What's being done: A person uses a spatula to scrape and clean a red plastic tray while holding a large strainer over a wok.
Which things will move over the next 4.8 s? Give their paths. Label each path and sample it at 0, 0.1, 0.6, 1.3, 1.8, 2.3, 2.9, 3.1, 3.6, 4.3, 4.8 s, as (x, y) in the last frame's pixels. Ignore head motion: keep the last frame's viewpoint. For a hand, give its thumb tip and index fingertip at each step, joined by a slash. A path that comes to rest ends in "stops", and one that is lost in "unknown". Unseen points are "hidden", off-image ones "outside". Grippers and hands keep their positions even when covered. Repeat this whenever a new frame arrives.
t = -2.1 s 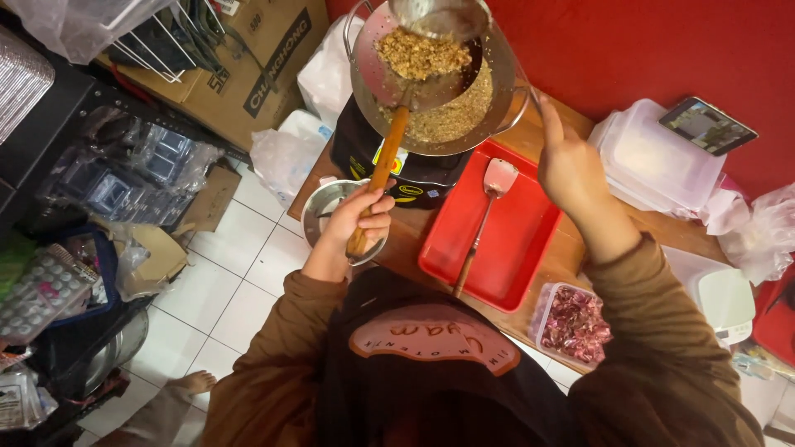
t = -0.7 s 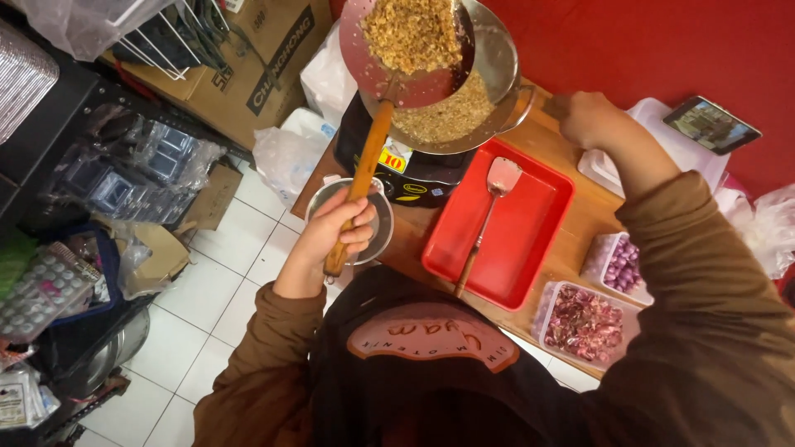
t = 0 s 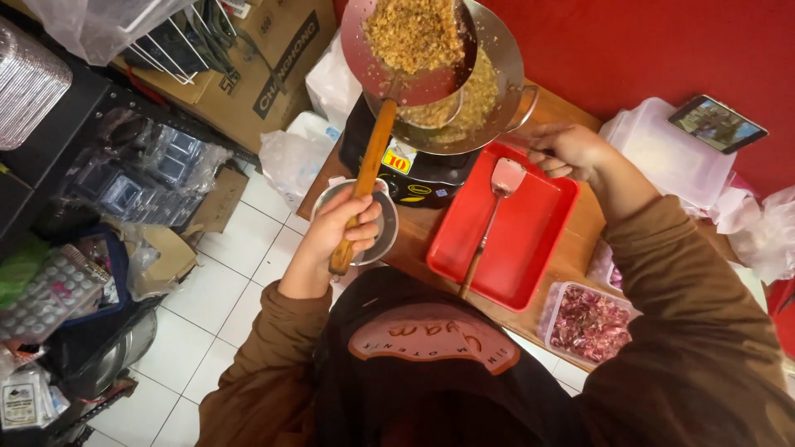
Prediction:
large perforated strainer with wooden handle: (409, 43) (402, 47) (420, 50) (429, 48) (416, 51) (436, 33) (439, 31) (435, 35) (432, 33) (431, 28) (420, 66)
small metal mesh skimmer: (430, 102) (454, 82) (470, 17) (461, 28) (510, 9) (467, 61) (426, 111) (439, 85) (441, 99) (443, 117) (469, 54)
left hand: (371, 196)/(363, 197) (369, 198)/(370, 195) (399, 177)/(407, 171) (404, 168)/(414, 161) (387, 180)/(398, 172) (378, 190)/(395, 180) (379, 183)/(384, 172) (380, 185)/(397, 176) (381, 190)/(400, 178) (382, 182)/(400, 172) (377, 202)/(383, 205)
right hand: (534, 144)/(521, 136) (541, 132)/(528, 128) (557, 144)/(544, 86) (547, 177)/(542, 128) (565, 135)/(571, 92) (517, 120)/(500, 96) (547, 128)/(525, 122) (559, 114)/(540, 93) (587, 68)/(565, 52) (576, 105)/(549, 106) (566, 102)/(556, 98)

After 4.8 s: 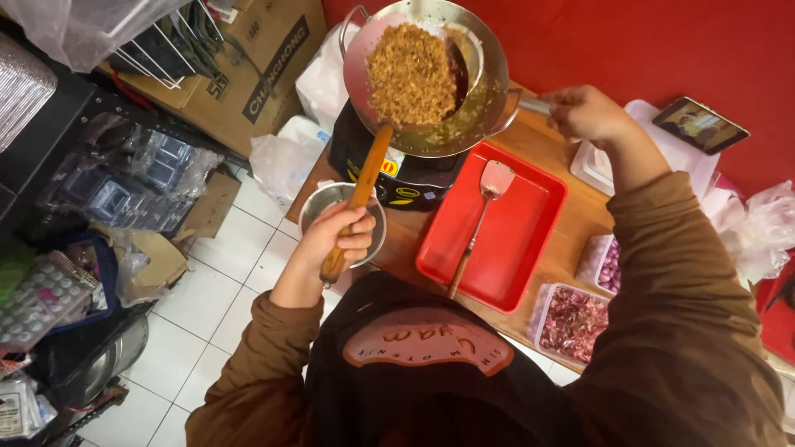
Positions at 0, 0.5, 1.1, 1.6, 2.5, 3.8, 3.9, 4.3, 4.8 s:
large perforated strainer with wooden handle: (405, 72) (430, 74) (439, 68) (437, 61) (426, 52) (423, 32) (421, 34) (414, 38) (406, 50)
small metal mesh skimmer: (457, 60) (438, 31) (450, 31) (414, 56) (417, 45) (412, 32) (414, 29) (407, 44) (438, 7)
left hand: (364, 206)/(370, 209) (396, 180)/(403, 180) (410, 181)/(416, 177) (421, 196)/(416, 187) (381, 179)/(380, 164) (395, 169)/(391, 156) (394, 170)/(390, 156) (393, 183)/(387, 172) (382, 179)/(378, 175)
right hand: (552, 107)/(542, 104) (519, 158)/(515, 122) (521, 174)/(519, 133) (413, 219)/(429, 174) (367, 194)/(379, 198) (395, 200)/(395, 200) (396, 209)/(395, 210) (414, 165)/(408, 165) (480, 158)/(475, 147)

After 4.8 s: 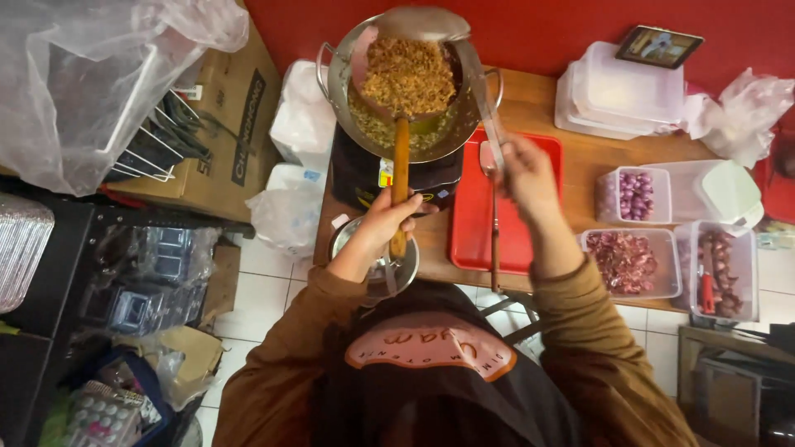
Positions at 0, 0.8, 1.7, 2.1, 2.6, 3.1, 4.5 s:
large perforated strainer with wooden handle: (405, 72) (380, 72) (403, 37) (413, 34) (413, 32) (405, 37) (400, 49)
small metal mesh skimmer: (422, 24) (429, 61) (405, 122) (398, 108) hidden hidden (440, 78)
left hand: (421, 197)/(412, 194) (388, 217)/(382, 209) (393, 210)/(389, 196) (410, 201)/(406, 188) (416, 196)/(411, 185) (413, 200)/(408, 186) (419, 205)/(417, 198)
right hand: (505, 146)/(495, 137) (518, 140)/(511, 135) (512, 146)/(518, 168) (489, 145)/(484, 157) (527, 97)/(522, 88) (482, 107)/(471, 108) (519, 45)/(534, 40)

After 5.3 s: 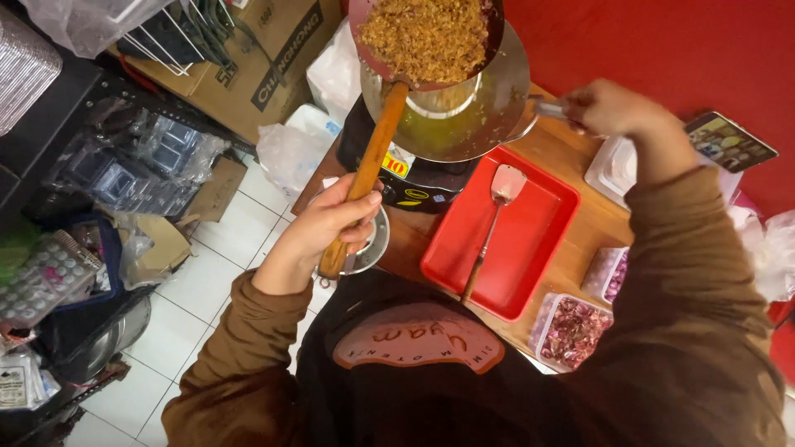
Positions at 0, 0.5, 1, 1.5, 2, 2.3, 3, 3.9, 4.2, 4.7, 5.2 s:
large perforated strainer with wooden handle: (426, 31) (424, 38) (418, 39) (419, 43) (421, 49) (413, 54) (447, 86) (434, 70) (421, 59) (426, 47) (431, 39)
small metal mesh skimmer: (442, 93) (430, 100) (416, 107) (426, 102) (453, 119) (454, 98) (459, 48) (521, 23) (504, 52) (440, 124) (453, 118)
left hand: (379, 200)/(383, 192) (377, 208)/(381, 200) (374, 206)/(377, 191) (372, 202)/(376, 190) (369, 207)/(372, 204) (364, 207)/(368, 203) (398, 196)/(396, 192) (371, 209)/(370, 203) (354, 209)/(356, 203) (357, 197)/(357, 193) (362, 189)/(361, 186)
right hand: (571, 109)/(564, 128) (541, 111)/(527, 100) (521, 124)/(505, 129) (516, 146)/(508, 148) (567, 128)/(557, 132) (548, 133)/(546, 135) (526, 169)/(529, 156) (581, 139)/(582, 128) (587, 120)/(582, 109) (550, 149)/(550, 165) (594, 146)/(573, 136)

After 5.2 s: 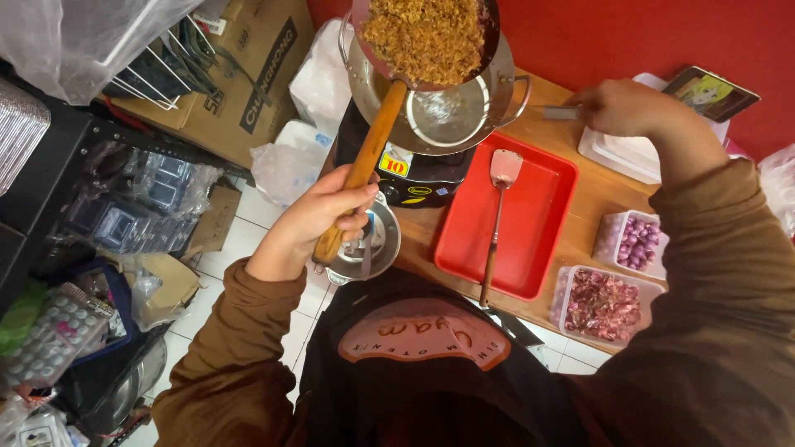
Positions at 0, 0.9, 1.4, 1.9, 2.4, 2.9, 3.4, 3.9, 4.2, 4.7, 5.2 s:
large perforated strainer with wooden handle: (425, 32) (424, 32) (425, 26) (435, 21) (420, 17) (412, 21) (409, 24) (412, 25) stops
small metal mesh skimmer: (447, 109) (487, 62) (423, 107) (432, 83) (416, 91) (401, 100) (485, 13) (462, 96) (437, 104) (474, 68) (486, 45)
left hand: (377, 190)/(375, 187) (390, 189)/(387, 185) (385, 183)/(387, 173) (387, 180)/(390, 167) (377, 178)/(379, 164) (372, 180)/(374, 167) (375, 185)/(376, 177) (379, 187)/(380, 182) stops
right hand: (591, 114)/(567, 108) (588, 129)/(567, 96) (543, 143)/(526, 137) (533, 131)/(524, 116) (513, 117)/(512, 95) (515, 133)/(500, 132) (579, 84)/(561, 48) (588, 99)/(560, 100) (581, 100)/(561, 100) (615, 80)/(585, 68) (626, 70)/(599, 48)

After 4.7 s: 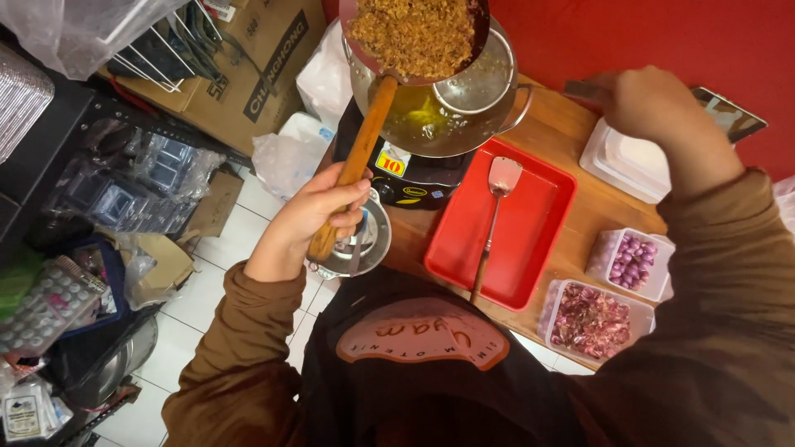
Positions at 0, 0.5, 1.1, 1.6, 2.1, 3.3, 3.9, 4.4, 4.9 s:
small metal mesh skimmer: (475, 75) (488, 52) (487, 62) (464, 86) (488, 47) (490, 31) (402, 86) (490, 24) (446, 95)
left hand: (370, 187)/(369, 183) (367, 188)/(370, 183) (365, 189)/(366, 186) (364, 188)/(364, 186) (363, 190)/(362, 187) (361, 190)/(363, 182) (354, 190)/(360, 173) stops
right hand: (614, 97)/(586, 82) (627, 88)/(601, 64) (589, 114)/(578, 83) (595, 131)/(596, 127) (599, 109)/(586, 87) (564, 115)/(557, 82) (504, 137)/(491, 128) (559, 113)/(553, 78) (542, 145)/(528, 132)

